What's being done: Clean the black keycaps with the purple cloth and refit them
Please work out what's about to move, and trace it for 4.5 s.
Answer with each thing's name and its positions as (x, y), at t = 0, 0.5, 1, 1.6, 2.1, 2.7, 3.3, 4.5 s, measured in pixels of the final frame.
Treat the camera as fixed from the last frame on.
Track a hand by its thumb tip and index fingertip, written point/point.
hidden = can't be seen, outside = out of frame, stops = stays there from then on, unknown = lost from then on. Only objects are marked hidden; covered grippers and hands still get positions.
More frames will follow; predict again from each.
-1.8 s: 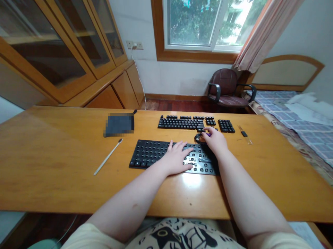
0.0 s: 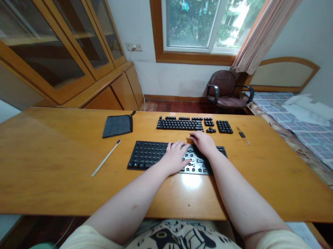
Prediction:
purple cloth: hidden (191, 146) (189, 146) (185, 147) stops
black keycap: (190, 138) (184, 142) stops
left hand: (191, 160)/(190, 145) (183, 144)/(183, 140) stops
right hand: (191, 138)/(189, 135) (188, 146)/(184, 140) (192, 137)/(185, 133) (184, 146)/(183, 138) (187, 143)/(184, 139) (186, 144)/(185, 141) (186, 144)/(185, 142) (187, 142)/(185, 139)

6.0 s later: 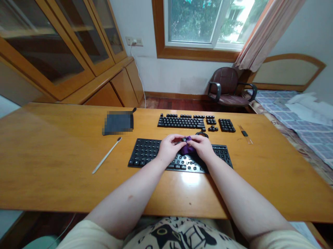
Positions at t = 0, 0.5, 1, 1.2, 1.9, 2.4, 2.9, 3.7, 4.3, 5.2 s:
purple cloth: (188, 146) (188, 145) (187, 147) (186, 148) (192, 142) stops
black keycap: (185, 139) (184, 142) (183, 141) (183, 141) (181, 139) (193, 166) stops
left hand: (186, 144)/(183, 138) (184, 146)/(187, 139) (185, 147)/(186, 140) (184, 147)/(187, 141) (184, 141)/(184, 135) (193, 169)/(198, 166) (190, 169)/(193, 168) stops
right hand: (188, 142)/(186, 139) (185, 146)/(185, 136) (186, 144)/(186, 141) (185, 145)/(186, 142) (195, 134)/(194, 132) (200, 130)/(198, 130) (199, 130)/(197, 130) stops

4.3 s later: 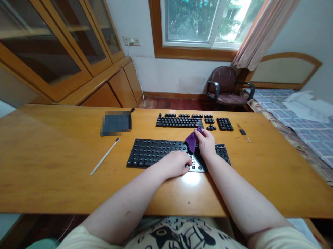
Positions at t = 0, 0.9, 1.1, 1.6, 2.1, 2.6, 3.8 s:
purple cloth: (192, 140) (192, 140) (192, 140) (192, 140) (192, 140) (192, 140) (217, 127)
black keycap: (188, 167) (189, 167) hidden hidden hidden hidden (178, 167)
left hand: (188, 168)/(191, 167) (189, 169)/(193, 168) (189, 166)/(192, 165) (190, 165)/(194, 165) (189, 167)/(192, 167) (191, 169)/(193, 168) (191, 174)/(196, 157)
right hand: (196, 131)/(194, 130) (196, 131)/(194, 131) (196, 131)/(194, 131) (196, 131)/(195, 130) (196, 131)/(194, 131) (196, 131)/(194, 130) (212, 127)/(211, 124)

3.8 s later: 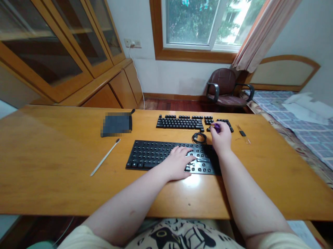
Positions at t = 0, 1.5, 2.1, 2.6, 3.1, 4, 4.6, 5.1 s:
purple cloth: (217, 128) hidden (192, 145) (194, 149) (186, 142) (184, 147) stops
black keyboard base: (174, 157) (172, 158) (166, 157) stops
black keycap: (202, 130) (202, 132) (184, 144) (182, 141) (181, 140) (182, 141) (182, 139) (178, 137)
left hand: (191, 175)/(196, 159) (189, 176)/(195, 160) (186, 150)/(187, 139) (183, 145)/(185, 139) (183, 144)/(180, 138) (184, 144)/(182, 140) (183, 143)/(183, 136) (179, 139)/(180, 134)
right hand: (212, 128)/(211, 125) (205, 135)/(202, 134) (185, 148)/(186, 143) (198, 132)/(192, 135) (190, 139)/(187, 135) (186, 143)/(182, 140) (186, 141)/(185, 142) (189, 139)/(184, 138)

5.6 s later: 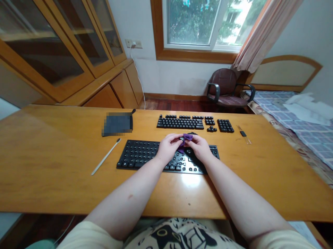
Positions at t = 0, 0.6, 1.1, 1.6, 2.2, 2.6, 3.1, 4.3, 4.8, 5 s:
purple cloth: (185, 142) (185, 144) (188, 141) (186, 141) (189, 140) (191, 140) stops
black keycap: (182, 139) (183, 142) (183, 140) (182, 142) (183, 142) (184, 142) (188, 155) (185, 168) stops
left hand: (181, 141)/(183, 136) (182, 143)/(182, 136) (184, 144)/(182, 137) (184, 146)/(184, 137) (184, 148)/(187, 139) (184, 146)/(187, 140) (187, 158)/(192, 157) (184, 169)/(190, 169) (184, 170)/(189, 171) (187, 169)/(189, 171)
right hand: (186, 141)/(184, 138) (186, 141)/(186, 141) (187, 141)/(186, 140) (185, 144)/(184, 138) (185, 144)/(187, 142) (187, 141)/(187, 139) (196, 133)/(195, 134) stops

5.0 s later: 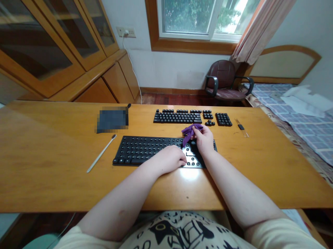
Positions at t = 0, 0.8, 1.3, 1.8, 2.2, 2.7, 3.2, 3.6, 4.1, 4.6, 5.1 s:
purple cloth: (190, 133) (203, 131) (215, 124) (210, 126) (211, 126) (205, 130) (190, 139) (190, 132) (184, 137) (184, 138) (184, 141)
black keycap: (207, 124) (207, 124) (207, 124) (206, 124) (207, 124) (195, 128) (183, 138) (181, 135) (179, 134) (179, 133) (180, 137)
left hand: (185, 163)/(187, 165) (188, 165)/(189, 150) (189, 171)/(192, 145) (184, 169)/(187, 145) (184, 169)/(187, 145) (186, 168)/(188, 143) (183, 140)/(183, 134) (180, 136)/(182, 132) (179, 135)/(178, 133) (180, 137)/(179, 132) (182, 139)/(179, 137)
right hand: (194, 126)/(193, 128) (206, 125)/(203, 124) (210, 124)/(212, 121) (208, 127)/(207, 123) (207, 127)/(207, 124) (195, 130)/(198, 127) (184, 141)/(183, 136) (194, 130)/(191, 126) (187, 133)/(184, 133) (184, 136)/(183, 133) (183, 141)/(182, 135)

